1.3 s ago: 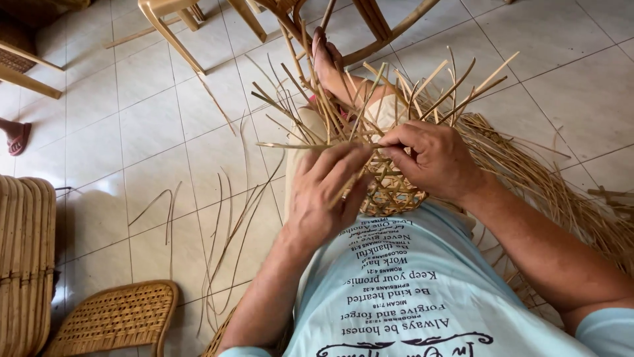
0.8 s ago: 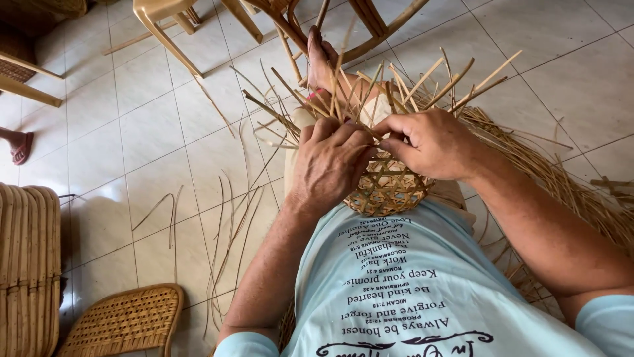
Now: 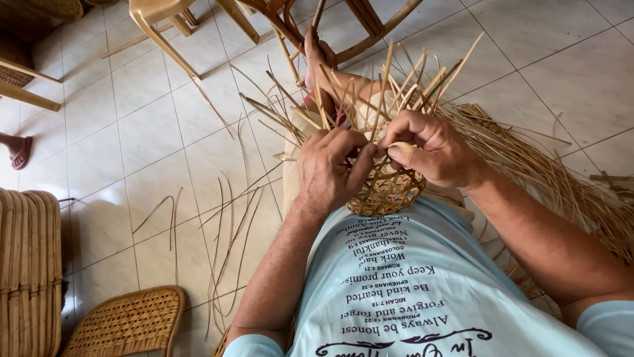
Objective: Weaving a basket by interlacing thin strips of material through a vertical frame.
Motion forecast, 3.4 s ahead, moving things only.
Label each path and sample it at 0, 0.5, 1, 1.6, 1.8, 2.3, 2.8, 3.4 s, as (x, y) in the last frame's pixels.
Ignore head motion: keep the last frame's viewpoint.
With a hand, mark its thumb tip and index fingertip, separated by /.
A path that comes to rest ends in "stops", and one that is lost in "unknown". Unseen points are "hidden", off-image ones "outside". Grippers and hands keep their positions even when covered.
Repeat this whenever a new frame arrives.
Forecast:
partly woven basket: (382, 169) (376, 168) (368, 167) (367, 166) (369, 167) (363, 168) (374, 166) (374, 166)
left hand: (378, 149)/(368, 149) (374, 157)/(379, 144) (359, 161)/(359, 147) (362, 160)/(358, 149) (367, 159)/(365, 151) (320, 184)/(314, 154) (370, 156)/(369, 143) (365, 150)/(357, 143)
right hand: (390, 152)/(381, 147) (391, 138)/(371, 128) (392, 143)/(380, 118) (380, 153)/(368, 145) (377, 153)/(372, 146) (376, 157)/(372, 153) stops

